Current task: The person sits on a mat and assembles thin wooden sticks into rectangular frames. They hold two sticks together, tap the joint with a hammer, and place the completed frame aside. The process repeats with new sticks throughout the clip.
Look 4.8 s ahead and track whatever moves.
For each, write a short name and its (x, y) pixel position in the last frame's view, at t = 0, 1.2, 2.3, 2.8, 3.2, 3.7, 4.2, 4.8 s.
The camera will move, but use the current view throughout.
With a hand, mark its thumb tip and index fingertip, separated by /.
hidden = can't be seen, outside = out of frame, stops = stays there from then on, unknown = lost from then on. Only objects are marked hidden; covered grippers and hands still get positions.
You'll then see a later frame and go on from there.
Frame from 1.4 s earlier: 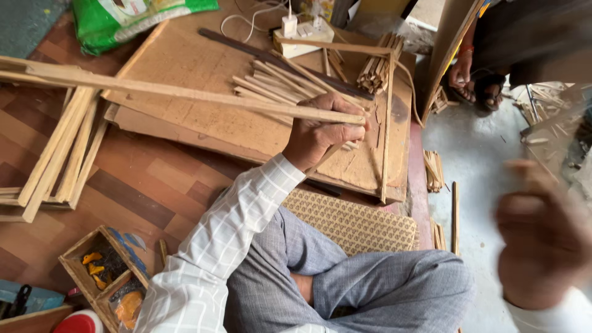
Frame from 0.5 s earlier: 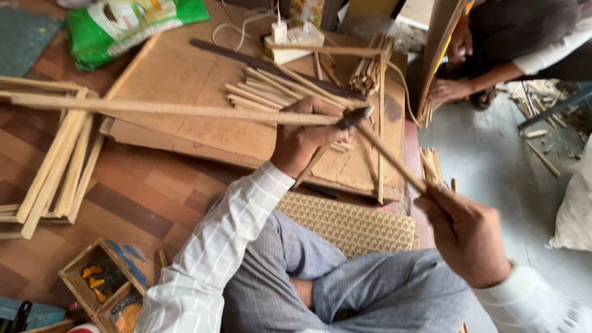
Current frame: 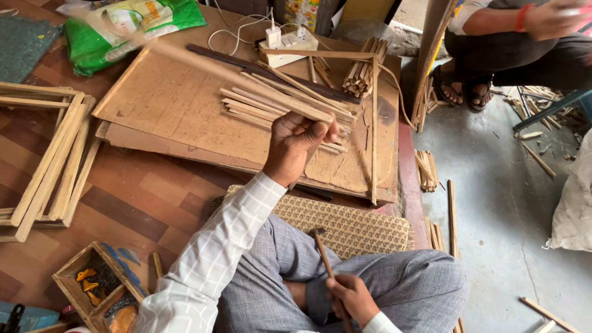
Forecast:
small hammer with wooden handle: (327, 266) (329, 284) stops
wooden stick frame: (231, 76) (238, 73) (240, 106) (207, 102) (203, 117) (199, 119) (199, 122) (195, 123)
L-shaped pair of joined sticks: (375, 106) (416, 91) (332, 174) (316, 174) (316, 180) (314, 183) stops
left hand: (322, 126)/(332, 119) (155, 88)/(165, 86) (101, 96)/(114, 90) (313, 150)/(316, 123) (337, 152)/(341, 139) (338, 156)/(339, 146) stops
right hand: (329, 273)/(330, 270) (493, 108)/(480, 106) (379, 136)/(382, 118) (348, 142)/(349, 128) (332, 161)/(333, 165) (329, 165)/(328, 164) (329, 165)/(328, 162) (337, 196)/(340, 182)

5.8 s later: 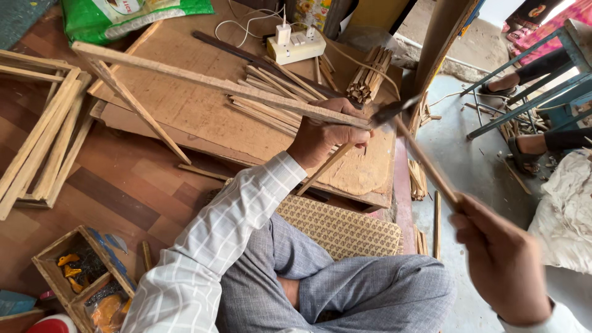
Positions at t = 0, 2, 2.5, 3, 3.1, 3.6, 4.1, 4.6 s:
small hammer with wooden handle: (427, 166) (333, 288) (340, 290) stops
wooden stick frame: (222, 85) hidden (438, 189) (391, 129) (375, 124) (220, 83) (211, 93) (208, 95)
right hand: (475, 223)/(477, 197) (331, 278)/(340, 260) (346, 216)/(347, 199) (429, 184)/(424, 177) (414, 168)/(410, 164) (343, 147)/(345, 135) (336, 154)/(337, 148) (335, 154)/(336, 149)

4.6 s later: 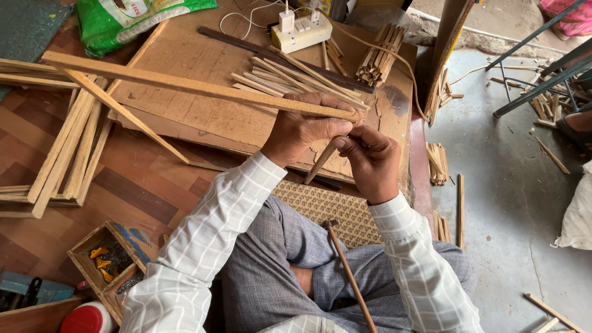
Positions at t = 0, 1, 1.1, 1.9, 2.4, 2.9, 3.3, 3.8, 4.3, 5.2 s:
small hammer with wooden handle: (350, 273) (344, 266) (359, 247) (487, 149) (486, 124) (407, 184) (329, 240) (336, 263) stops
wooden stick frame: (202, 88) (205, 76) (205, 76) (204, 78) (204, 81) (198, 77) (245, 46) (159, 107) outside hidden
left hand: (343, 125)/(349, 111) (351, 117)/(345, 112) (352, 116)/(347, 111) (356, 116)/(349, 113) (354, 115)/(348, 112) (351, 110)/(351, 108) (411, 83)/(410, 73) (194, 134)/(197, 109) (20, 179)/(21, 172) unknown
right hand: (337, 140)/(338, 135) (350, 285)/(346, 281) (366, 270)/(361, 265) (490, 211)/(487, 190) (473, 202)/(471, 181) (429, 229)/(420, 220) (346, 256)/(350, 253) (355, 239)/(359, 240) (448, 249)/(446, 248) outside

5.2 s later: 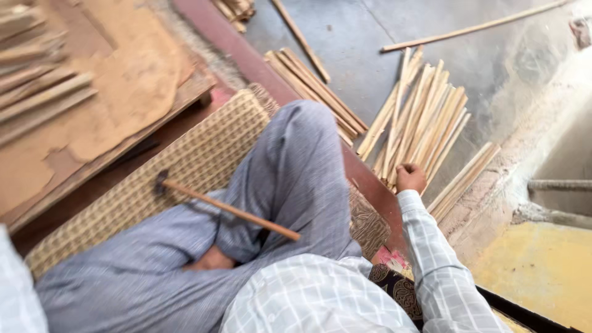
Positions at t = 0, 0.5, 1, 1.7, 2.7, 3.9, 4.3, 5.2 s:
long thin wooden stick: hidden hidden (402, 110) outside outside outside outside outside
long thin wooden stick: hidden hidden hidden (187, 89) (180, 145) (100, 146) (48, 166) (8, 177)
right hand: (399, 160)/(402, 159) (376, 177)/(384, 179) (391, 156)/(387, 160) (317, 43)/(305, 38) (174, 158)/(157, 133) (80, 152)/(46, 145) (19, 180)/outside outside

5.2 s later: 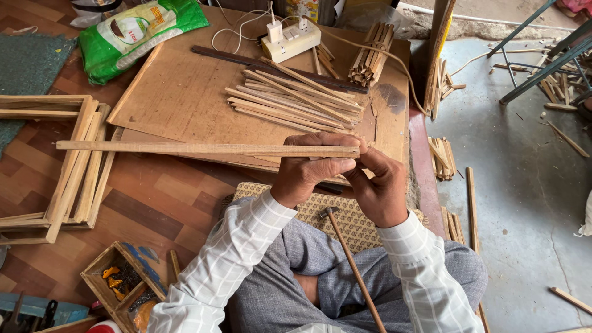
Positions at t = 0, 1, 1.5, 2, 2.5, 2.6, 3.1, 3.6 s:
long thin wooden stick: (208, 149) (370, 177) (387, 177) (392, 151) (500, 194) (554, 224) (425, 148) (416, 154)
long thin wooden stick: (361, 166) (377, 184) (406, 255) (442, 253) (591, 328) outside (545, 265) (506, 250)
left hand: (345, 165)/(352, 146) (349, 182)/(349, 168) (355, 216)/(346, 218) (327, 194)/(309, 192) (410, 238)/(410, 236) (450, 258)/(450, 258) (392, 188)/(391, 193) (359, 200)/(362, 201)
right hand: (343, 164)/(341, 149) (366, 190)/(393, 162) (431, 288)/(446, 279) (526, 311)/(521, 302) outside outside outside outside

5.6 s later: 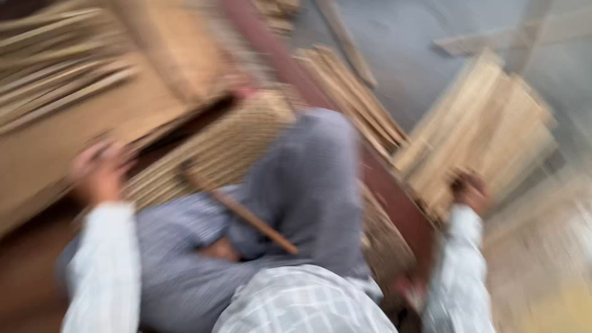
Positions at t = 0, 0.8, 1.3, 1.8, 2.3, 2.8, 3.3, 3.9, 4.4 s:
long thin wooden stick: (157, 51) (127, 21) (130, 29) (105, 11) (61, 24) (93, 2) (91, 20) stops
long thin wooden stick: (513, 83) (416, 110) (326, 136) (283, 143) (265, 143) (286, 134) (234, 150) (119, 165) (86, 170)
short wooden stick: (62, 99) (62, 99) (62, 99) (62, 99) (62, 99) (62, 99) (65, 96) (6, 39) (64, 67)
left hand: (114, 141)/(109, 136) (200, 84)/(193, 83) (181, 86)/(187, 91) (178, 89)/(189, 85) (184, 112)/(190, 106) (178, 43)/(176, 42) (111, 75)/(102, 62) outside (68, 94)/(54, 88)

